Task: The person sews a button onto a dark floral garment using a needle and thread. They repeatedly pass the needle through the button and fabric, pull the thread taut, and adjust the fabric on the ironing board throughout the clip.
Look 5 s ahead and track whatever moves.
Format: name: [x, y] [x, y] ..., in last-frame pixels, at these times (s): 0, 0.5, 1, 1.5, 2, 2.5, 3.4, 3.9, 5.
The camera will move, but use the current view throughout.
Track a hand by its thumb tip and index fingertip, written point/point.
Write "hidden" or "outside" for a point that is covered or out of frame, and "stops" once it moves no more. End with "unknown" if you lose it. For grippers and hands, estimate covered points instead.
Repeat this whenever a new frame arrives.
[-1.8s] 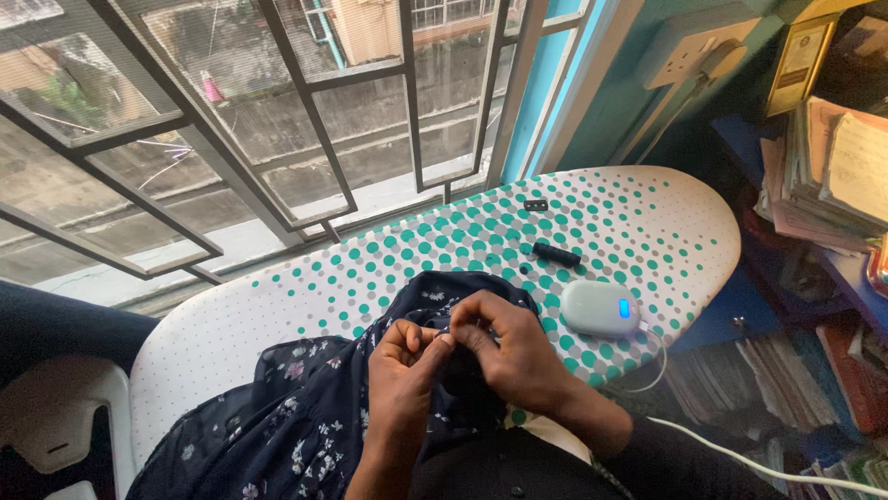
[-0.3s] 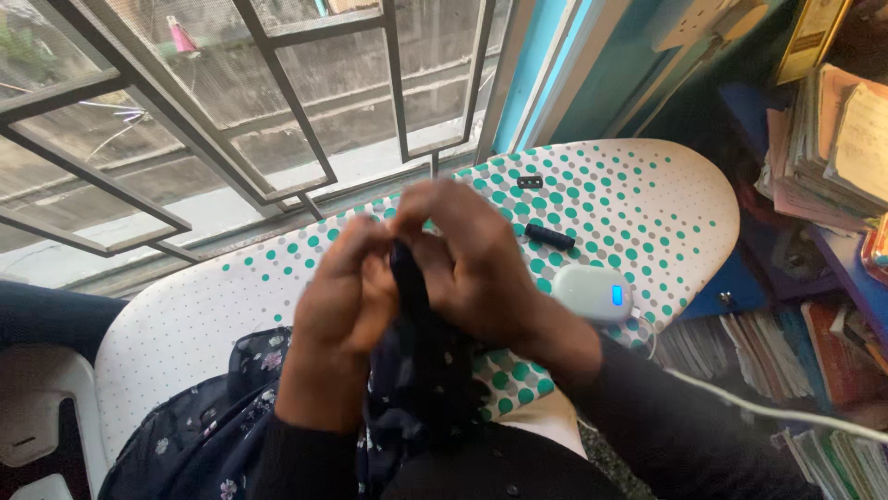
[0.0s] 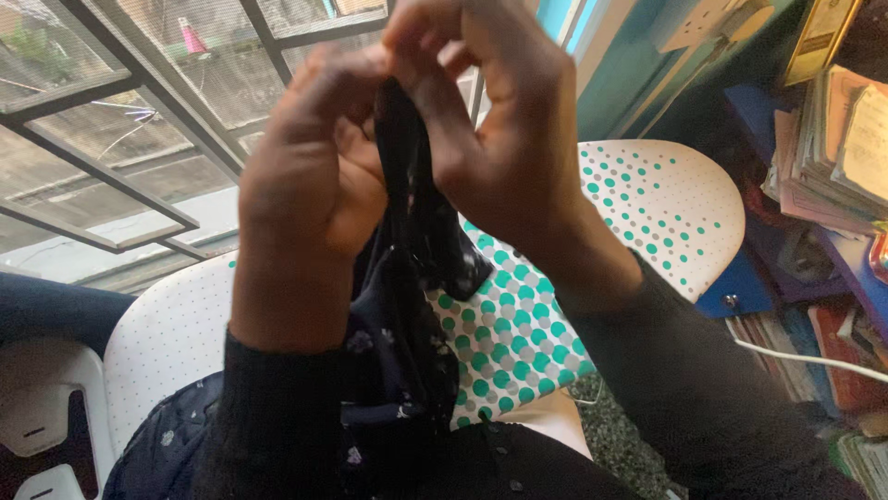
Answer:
dark floral garment: [382, 361] [387, 357] [348, 325] [353, 328] [340, 333] [333, 333] [322, 344] [328, 343] [321, 344]
sewing needle with dark thread: hidden hidden hidden [441, 214] [452, 226] [443, 242] [443, 257] [463, 258] [454, 263]
left hand: [365, 65]/[364, 59] [408, 177]/[386, 184] [430, 215]/[409, 227] [440, 226]/[416, 243] [452, 234]/[431, 252] [426, 230]/[415, 233] [432, 251]/[412, 265] [453, 251]/[441, 257] [443, 261]/[429, 268]
right hand: [397, 58]/[405, 58] [429, 164]/[427, 154] [443, 201]/[442, 196] [452, 212]/[450, 206] [460, 223]/[461, 221] [456, 230]/[458, 257] [447, 255]/[454, 280] [471, 253]/[479, 272] [460, 267]/[472, 287]

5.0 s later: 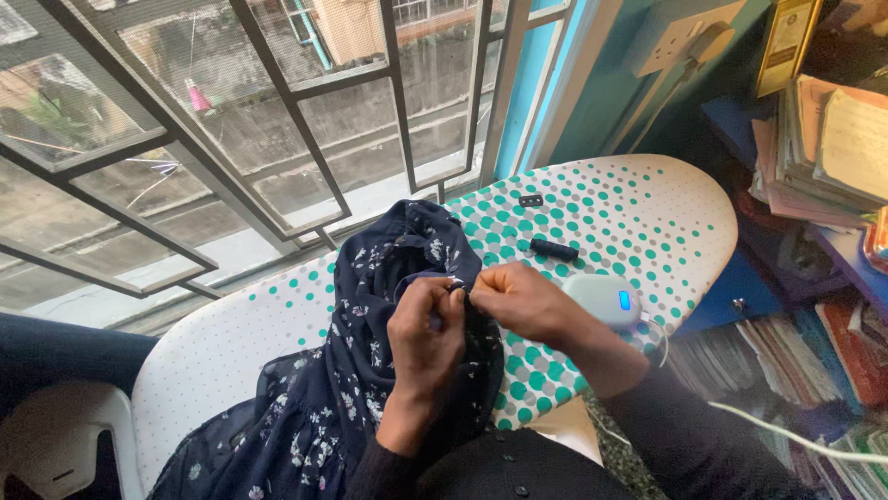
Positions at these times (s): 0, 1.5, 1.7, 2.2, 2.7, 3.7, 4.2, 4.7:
dark floral garment: [344, 375] [345, 383] [345, 383] [346, 383] [343, 383] [343, 388] [338, 395] [339, 394]
sewing needle with dark thread: [466, 289] [465, 298] [456, 295] [463, 297] [457, 300] [453, 303] [445, 324] [503, 302]
left hand: [457, 288]/[444, 296] [449, 289]/[441, 289] [449, 293]/[439, 294] [458, 300]/[447, 292] [452, 301]/[435, 294] [450, 309]/[440, 292] [412, 302]/[398, 293] [406, 298]/[391, 290]
right hand: [473, 292]/[486, 311] [473, 290]/[474, 312] [459, 299]/[461, 311] [465, 304]/[465, 304] [462, 305]/[467, 303] [463, 309]/[463, 308] [456, 330]/[454, 332] [525, 300]/[511, 301]

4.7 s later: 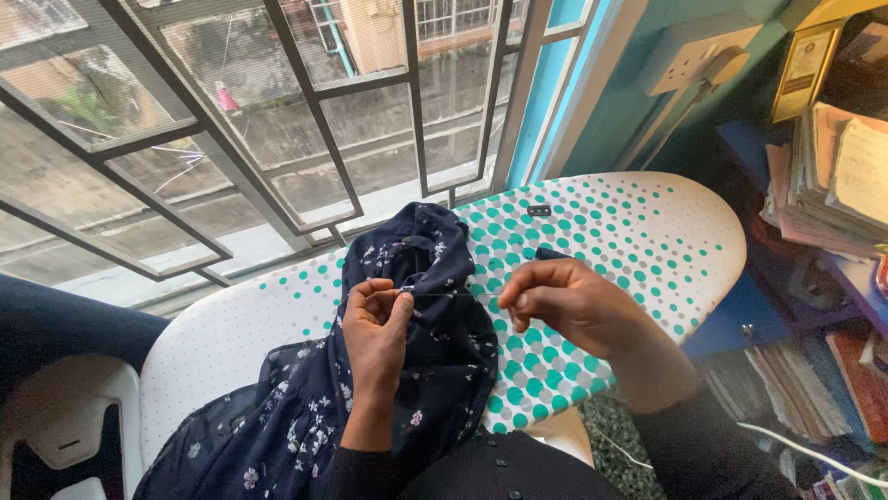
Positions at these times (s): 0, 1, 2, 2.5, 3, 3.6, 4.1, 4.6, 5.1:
dark floral garment: [337, 382] [345, 379] [339, 381] [333, 384] [363, 378] [372, 385] stops
sewing needle with dark thread: [499, 300] [516, 253] [566, 254] [645, 213] [700, 212] [640, 212] [708, 176] [748, 188] [686, 208]
left hand: [407, 294]/[393, 286] [431, 295]/[424, 294] [386, 289]/[377, 291] [369, 285]/[355, 293] [344, 289]/[331, 297] [356, 290]/[363, 286] [386, 293]/[380, 284] [386, 290]/[384, 279] [385, 294]/[388, 280]
right hand: [521, 300]/[507, 299] [536, 267]/[527, 256] [599, 252]/[578, 248] [665, 209]/[653, 203] [708, 203]/[701, 200] [648, 211]/[626, 205] [708, 171]/[684, 166] [742, 182]/[729, 184] [697, 202]/[692, 199]

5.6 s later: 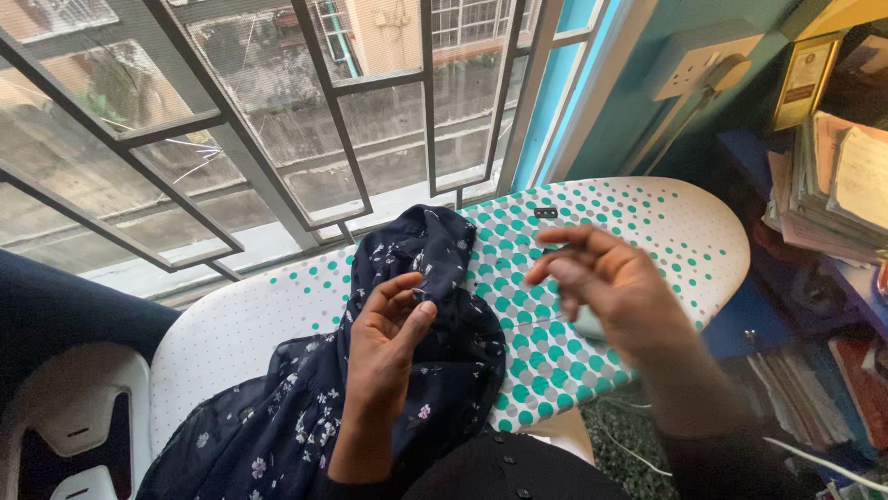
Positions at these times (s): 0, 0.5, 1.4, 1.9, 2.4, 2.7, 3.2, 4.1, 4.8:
sewing needle with dark thread: [544, 253] [461, 298] [460, 303] [458, 305] [454, 307] [454, 306] [446, 312] stops
left hand: [431, 308]/[423, 281] [440, 320]/[443, 299] [440, 324]/[426, 287] [441, 322]/[425, 286] [433, 313]/[426, 288] [436, 314]/[425, 287] [439, 315]/[419, 283] [445, 317]/[414, 285] [438, 312]/[412, 278]
right hand: [558, 268]/[543, 252] [476, 302]/[464, 297] [466, 305]/[464, 268] [463, 305]/[458, 268] [459, 310]/[451, 273] [458, 310]/[451, 273] [451, 318]/[456, 309] [450, 319]/[453, 317] [454, 320]/[448, 313]

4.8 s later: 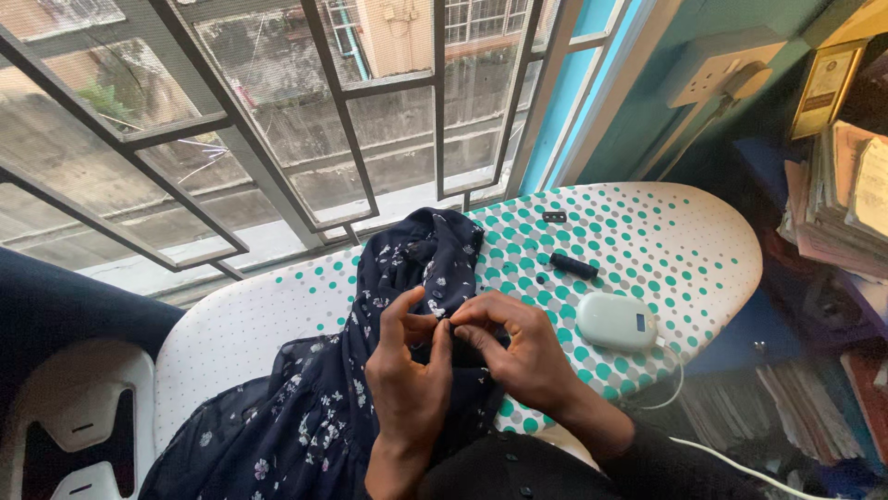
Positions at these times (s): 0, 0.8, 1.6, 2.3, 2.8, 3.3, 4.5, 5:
dark floral garment: [347, 382] [345, 384] [343, 389] [346, 385] [350, 380] [354, 379] [367, 375] [374, 378]
sewing needle with dark thread: [450, 322] hidden [457, 317] [461, 312] [464, 323] [459, 318] [476, 305] [484, 312]
left hand: [444, 324]/[418, 289] [459, 347]/[444, 310] [456, 339]/[417, 294] [460, 337]/[453, 300] [469, 344]/[477, 333] [459, 333]/[435, 290] [485, 323]/[448, 285] [495, 333]/[469, 299]
right hand: [461, 332]/[454, 325] [473, 324]/[444, 261] [459, 308]/[459, 319] [460, 304]/[459, 313] [463, 316]/[461, 323] [459, 309]/[456, 315] [486, 296]/[480, 301] [491, 302]/[486, 309]

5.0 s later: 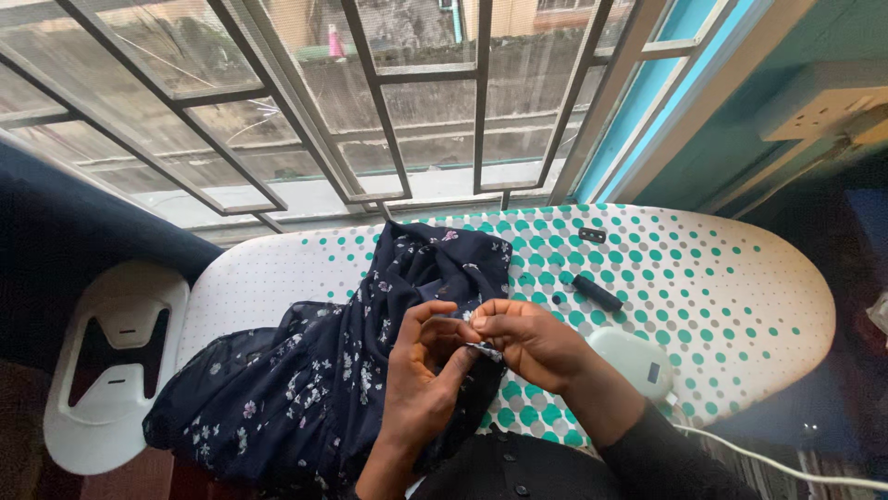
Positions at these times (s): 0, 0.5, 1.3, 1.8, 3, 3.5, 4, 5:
sewing needle with dark thread: [472, 326] [471, 323] [471, 329] [482, 318] [480, 346] [553, 255] [641, 217] [637, 235]
left hand: [473, 352]/[455, 312] [468, 346]/[448, 322] [466, 352]/[450, 343] [477, 344]/[454, 336] [484, 374]/[490, 371] [456, 369]/[459, 357] [427, 362]/[434, 355] [450, 356]/[459, 350]
right hand: [480, 319]/[475, 324] [479, 313]/[473, 314] [483, 324]/[476, 323] [500, 313]/[492, 309] [486, 336]/[481, 336] [571, 254]/[564, 252] [647, 214]/[642, 214] [651, 227]/[648, 225]

